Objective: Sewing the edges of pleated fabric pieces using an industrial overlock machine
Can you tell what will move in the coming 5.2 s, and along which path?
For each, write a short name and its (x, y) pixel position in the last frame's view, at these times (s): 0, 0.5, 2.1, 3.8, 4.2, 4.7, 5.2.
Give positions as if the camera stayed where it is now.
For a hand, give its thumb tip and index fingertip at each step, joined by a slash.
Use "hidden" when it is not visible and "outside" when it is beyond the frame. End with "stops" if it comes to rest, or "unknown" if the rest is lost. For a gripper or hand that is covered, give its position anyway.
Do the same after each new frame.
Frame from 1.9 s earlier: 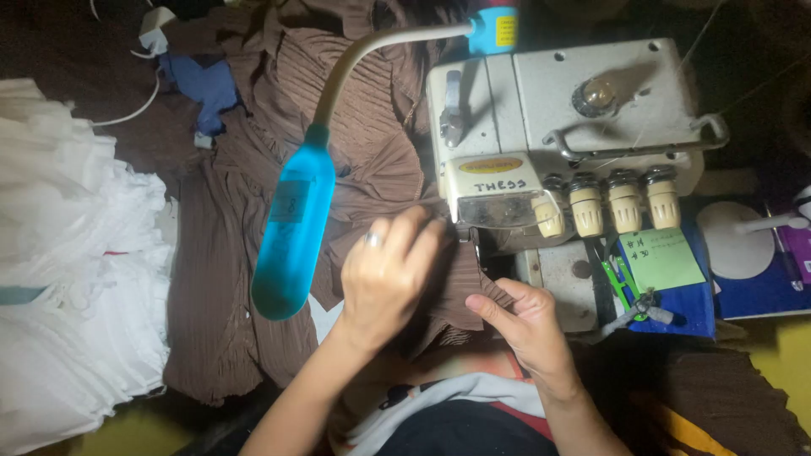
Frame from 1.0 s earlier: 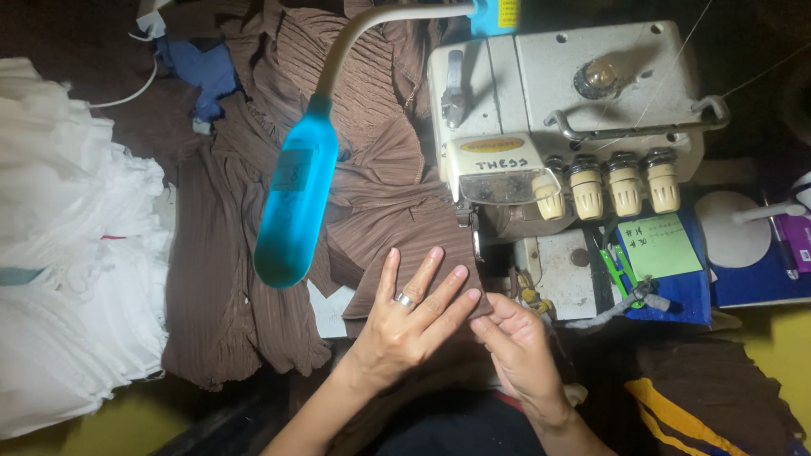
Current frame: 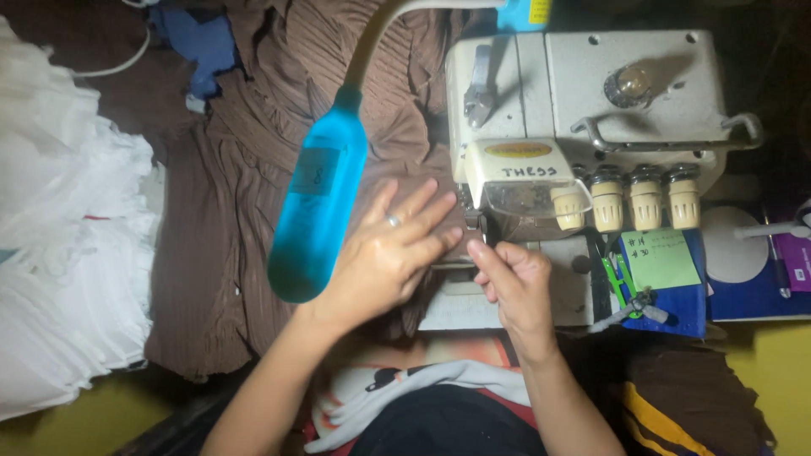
brown pleated fabric piece: (399, 196) (395, 214) (330, 51) (394, 164) stops
brown pleated fabric panel: hidden hidden (618, 433) hidden outside outside outside
left hand: (432, 251)/(456, 234) (435, 275)/(397, 204) (306, 81)/(301, 72) outside/(561, 441) (518, 416)/(529, 400) (536, 420)/(544, 400) outside
right hand: (475, 246)/(484, 282) (477, 259)/(478, 308) (608, 419)/(624, 412) (607, 417)/(603, 407) outside/(637, 437) outside outside

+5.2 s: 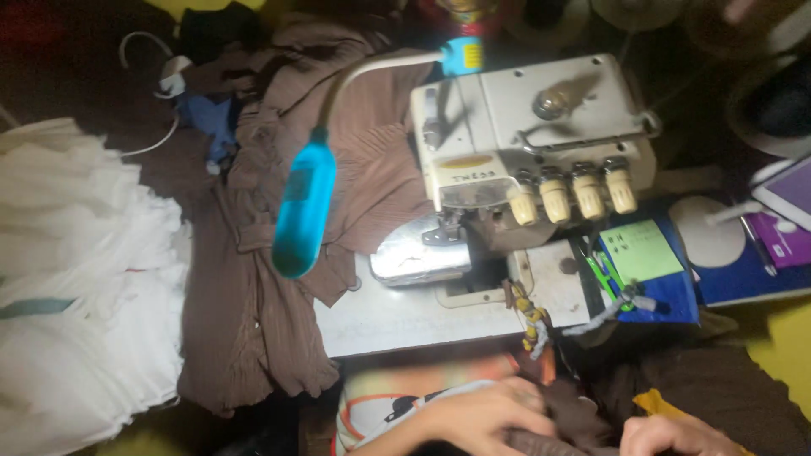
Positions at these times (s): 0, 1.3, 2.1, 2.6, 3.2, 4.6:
brown pleated fabric panel: (570, 424) (404, 286) (417, 273) (417, 279) (409, 279) (398, 277)
brown pleated fabric strip: hidden hidden hidden (239, 316) (169, 277) (218, 268)
left hand: outside/(551, 437) (399, 250)/(385, 253) (302, 253)/(285, 242) (259, 294)/(237, 292) (121, 221)/(129, 202) (178, 198)/(173, 199)
right hand: outside (473, 281)/(440, 278) (461, 286)/(450, 282) (463, 283)/(454, 290) (459, 286)/(454, 291) (465, 283)/(449, 285)

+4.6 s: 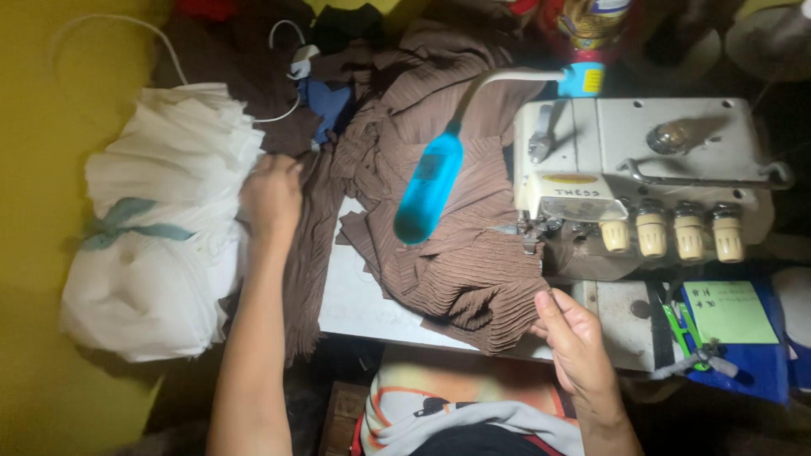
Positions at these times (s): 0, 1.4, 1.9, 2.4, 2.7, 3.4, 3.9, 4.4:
brown pleated fabric panel: (469, 279) (473, 237) (477, 244) (479, 243) (476, 244) (465, 209) (462, 189) (447, 263)
brown pleated fabric strip: (310, 234) (498, 279) (503, 271) (500, 271) (498, 267) (485, 248) (469, 229) hidden
left hand: (294, 167)/(289, 167) (521, 240)/(505, 239) (522, 226)/(493, 227) (507, 286)/(528, 279) (515, 302)/(533, 293) (489, 278)/(514, 270) (483, 231)/(499, 201) (321, 237)/(314, 209)
right hand: (540, 298)/(522, 297) (516, 309)/(511, 308) (530, 297)/(525, 283) (541, 305)/(527, 287) (526, 322)/(521, 305) (531, 280)/(520, 305) (537, 275)/(516, 302) (474, 325)/(481, 335)

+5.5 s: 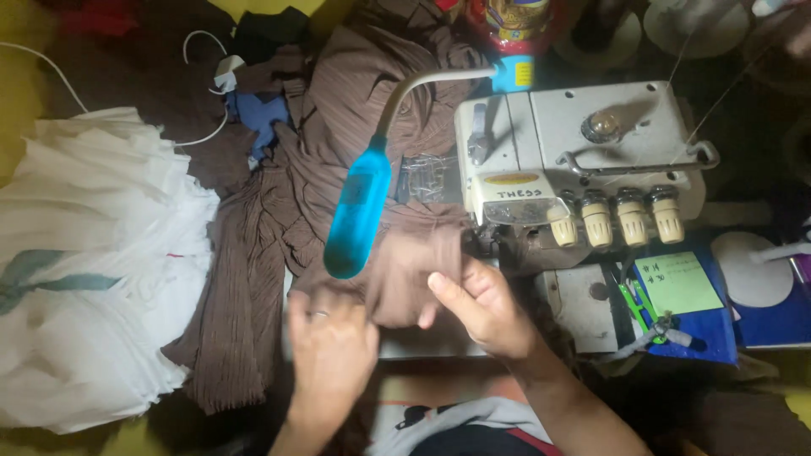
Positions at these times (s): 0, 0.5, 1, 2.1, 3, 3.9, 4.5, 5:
brown pleated fabric panel: (399, 272) (415, 294) (420, 273) (430, 286) (427, 284) (442, 290) (450, 298) (476, 291)
brown pleated fabric strip: hidden hidden hidden (248, 278) (247, 277) (311, 245) (390, 265) (449, 252)
left hand: (371, 323)/(357, 314) (341, 277)/(363, 282) (438, 292)/(456, 248) (456, 288)/(471, 252) (232, 215)/(214, 205) (354, 285)/(366, 270) (479, 271)/(457, 265) (490, 260)/(483, 260)
right hand: (438, 293)/(421, 261) (507, 292)/(479, 297) (439, 376)/(448, 378) (495, 300)/(498, 319) (492, 303)/(488, 296) (488, 314)/(487, 301) (490, 316)/(482, 302) (496, 310)/(490, 298)

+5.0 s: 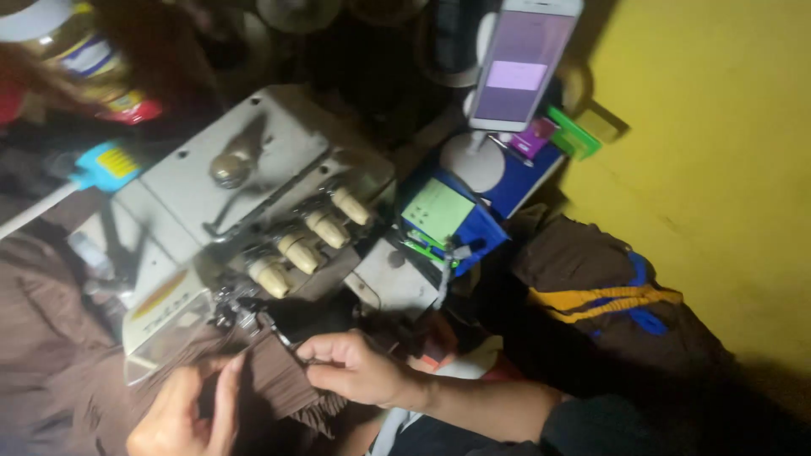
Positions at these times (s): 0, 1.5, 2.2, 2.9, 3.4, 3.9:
brown pleated fabric panel: (260, 386) (215, 410) (188, 407) (194, 406) (144, 392) (114, 421)
brown pleated fabric strip: (190, 386) (133, 448) outside (134, 455) (110, 451) outside
left hand: (240, 356)/(234, 362) (190, 364)/(176, 395) (228, 451)/(247, 417) (270, 438)/(272, 411) (211, 412)/(223, 384) (235, 432)/(113, 396)
right hand: (305, 373)/(289, 370) (285, 374)/(279, 367) (307, 370)/(293, 367) (301, 376)/(324, 388) (260, 351)/(280, 383) (294, 385)/(304, 406)

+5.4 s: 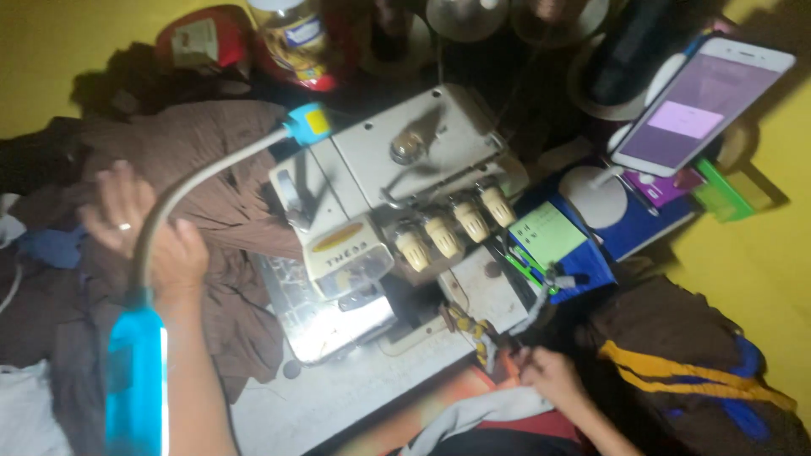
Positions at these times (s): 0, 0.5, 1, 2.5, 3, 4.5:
brown pleated fabric panel: (196, 203) (78, 294) stops
brown pleated fabric panel: hidden (621, 428) (637, 424) (469, 435) outside (286, 398)
right hand: (526, 375)/(521, 372) (621, 436)/(631, 430) (660, 409)/(656, 419) unknown

